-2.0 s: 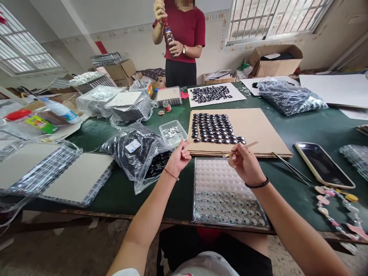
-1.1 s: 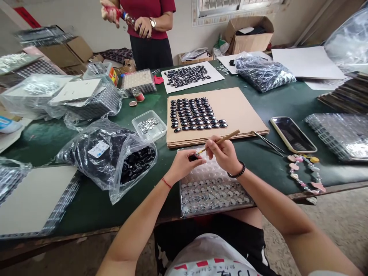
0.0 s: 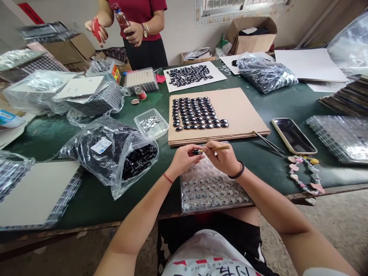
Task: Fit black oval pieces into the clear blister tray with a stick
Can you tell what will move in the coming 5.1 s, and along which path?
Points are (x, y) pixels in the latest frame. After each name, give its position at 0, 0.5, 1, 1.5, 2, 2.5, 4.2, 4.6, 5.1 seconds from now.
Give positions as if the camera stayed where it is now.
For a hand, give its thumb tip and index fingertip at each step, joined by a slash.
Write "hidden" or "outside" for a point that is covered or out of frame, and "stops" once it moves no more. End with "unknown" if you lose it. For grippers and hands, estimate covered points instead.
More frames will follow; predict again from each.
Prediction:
wooden stick: (217, 149) (213, 152) (215, 143) (211, 133) (208, 136) (200, 142) (239, 104) (216, 154) (227, 139)
black oval piece: (197, 152) (196, 152) (197, 153) (198, 151) (198, 152) (194, 153) (223, 118) stops
black oval piece: hidden hidden hidden hidden hidden hidden (168, 149) (185, 145) (188, 149)
left hand: (206, 156)/(203, 150) (205, 156)/(203, 151) (205, 156)/(205, 153) (204, 153)/(203, 149) (206, 158)/(204, 145) (193, 157)/(189, 143) (170, 143)/(171, 142) (188, 141)/(191, 137) (199, 145)/(196, 150)
right hand: (204, 149)/(206, 154) (202, 151)/(204, 156) (203, 145)/(207, 152) (205, 141)/(208, 148) (200, 150)/(202, 147) (198, 155)/(197, 153) (232, 110)/(224, 114) (211, 161)/(219, 168) (216, 140)/(215, 148)

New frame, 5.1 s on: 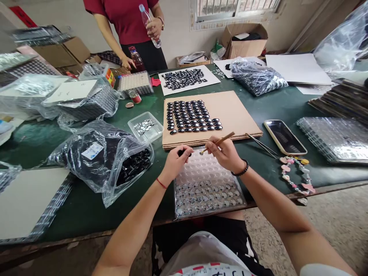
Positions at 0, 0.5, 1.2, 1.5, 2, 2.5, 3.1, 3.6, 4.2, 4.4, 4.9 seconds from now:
wooden stick: (219, 143) (208, 155) (214, 143) (228, 138) (218, 144) (213, 154) (218, 153) (220, 153) (219, 153) (217, 154) (213, 156)
black oval piece: (181, 153) (187, 157) (185, 156) (164, 144) (186, 157) (192, 155) stops
left hand: (192, 149)/(190, 154) (195, 153)/(194, 154) (197, 153)/(197, 149) (172, 138)/(172, 136) (199, 155)/(196, 157) (200, 157)/(199, 152) (202, 157)/(199, 154) (199, 157)/(199, 152) (198, 156)/(199, 153) (200, 156)/(200, 151) (200, 158)/(201, 152)
right hand: (208, 144)/(208, 151) (199, 155)/(198, 158) (208, 142)/(205, 148) (218, 135)/(212, 141) (212, 143)/(208, 148) (201, 154)/(201, 158) (205, 153)/(204, 157) (207, 152)/(205, 157) (207, 152)/(205, 157) (204, 153)/(203, 157) (202, 155)/(201, 159)

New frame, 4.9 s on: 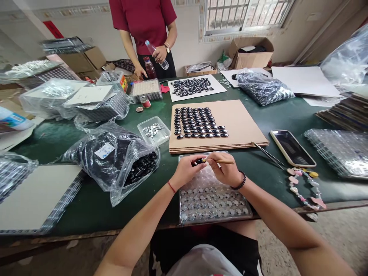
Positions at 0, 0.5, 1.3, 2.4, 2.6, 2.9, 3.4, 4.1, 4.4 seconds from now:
wooden stick: (220, 161) (215, 161) (211, 145) (207, 150) (207, 149) (209, 147) (231, 117) (226, 114) (231, 131)
black oval piece: (199, 161) (196, 161) (199, 159) (199, 156) (199, 156) (200, 155) (221, 125) hidden hidden
black oval piece: hidden hidden hidden hidden hidden hidden (176, 155) (182, 157) (185, 156)
left hand: (207, 163)/(208, 157) (205, 163)/(208, 157) (206, 163)/(204, 154) (199, 159)/(196, 166) (198, 159)/(196, 167) (199, 157)/(196, 167) (180, 148)/(179, 143) (183, 144)/(189, 150) (188, 147)/(189, 151)
right hand: (209, 159)/(208, 164) (205, 161)/(206, 166) (202, 158)/(202, 152) (203, 155)/(202, 154) (203, 157)/(201, 155) (203, 155)/(201, 154) (224, 124)/(222, 124) (223, 116)/(222, 120) (223, 133)/(218, 144)

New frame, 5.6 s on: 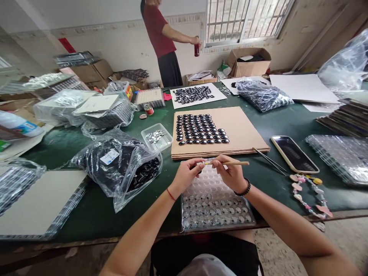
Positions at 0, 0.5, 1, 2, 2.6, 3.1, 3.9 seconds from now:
wooden stick: (227, 163) (235, 156) (216, 167) (223, 160) (224, 169) (221, 168) (219, 169)
black oval piece: (194, 166) (177, 157) (195, 168) (184, 159) (199, 168) stops
left hand: (205, 164)/(206, 162) (185, 152)/(185, 149) (203, 165)/(205, 158) (195, 157)/(192, 160) (206, 169)/(206, 167) stops
right hand: (215, 162)/(213, 166) (227, 154)/(221, 159) (208, 166)/(207, 168) (213, 158)/(212, 163) (211, 167)/(210, 170) stops

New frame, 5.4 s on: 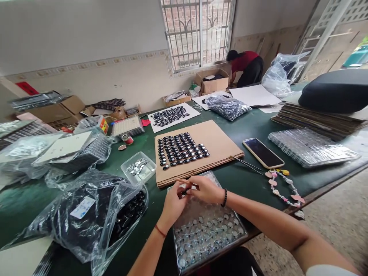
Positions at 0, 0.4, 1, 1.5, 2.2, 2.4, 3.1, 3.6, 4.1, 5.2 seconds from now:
wooden stick: (189, 182) (211, 149) (215, 146) (210, 152) (200, 137) (199, 138) (201, 200) (203, 191) (204, 192) (209, 187)
black oval piece: (184, 191) (204, 155) (206, 152) hidden hidden hidden hidden hidden hidden hidden
black oval piece: hidden hidden hidden hidden (174, 195) (174, 196) (177, 199) (184, 204) (183, 202) (178, 201)
left hand: (191, 193)/(189, 183) (192, 194)/(191, 187) (192, 193)/(191, 186) (191, 191)/(192, 187) (176, 189)/(177, 182) (176, 186)/(179, 181) (179, 187)/(182, 189) (193, 199)/(194, 193) (191, 198)/(192, 201) (188, 194)/(189, 187)
right hand: (190, 192)/(189, 191) (206, 157)/(205, 155) (209, 154)/(208, 152) (206, 158)/(205, 157) (202, 142)/(200, 142) (201, 141)/(201, 142) (195, 213)/(201, 218) (196, 198)/(198, 202) (193, 197)/(195, 199) (199, 191)/(197, 191)

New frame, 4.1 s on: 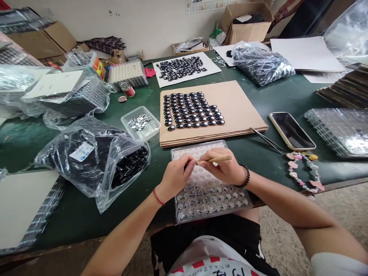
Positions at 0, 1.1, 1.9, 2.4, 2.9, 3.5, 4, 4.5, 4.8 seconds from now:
wooden stick: (214, 160) (224, 156) (231, 153) (215, 164) (215, 168) (213, 152) (204, 146) (207, 147) (217, 130)
black oval piece: (186, 166) (181, 164) (184, 164) (188, 160) (189, 162) (189, 162) (191, 163) (191, 163) (197, 145)
left hand: (196, 164)/(196, 166) (193, 159)/(195, 152) (197, 164)/(195, 167) (196, 166)/(196, 159) (197, 165)/(196, 158) (197, 165)/(198, 160) (200, 167)/(199, 159) (196, 165)/(199, 160) (176, 149)/(180, 146)
right hand: (201, 163)/(202, 165) (209, 158)/(207, 157) (218, 154)/(214, 155) (205, 167)/(202, 168) (203, 168)/(201, 169) (202, 154)/(202, 162) (195, 162)/(195, 156) (194, 163)/(196, 158) (201, 143)/(200, 140)

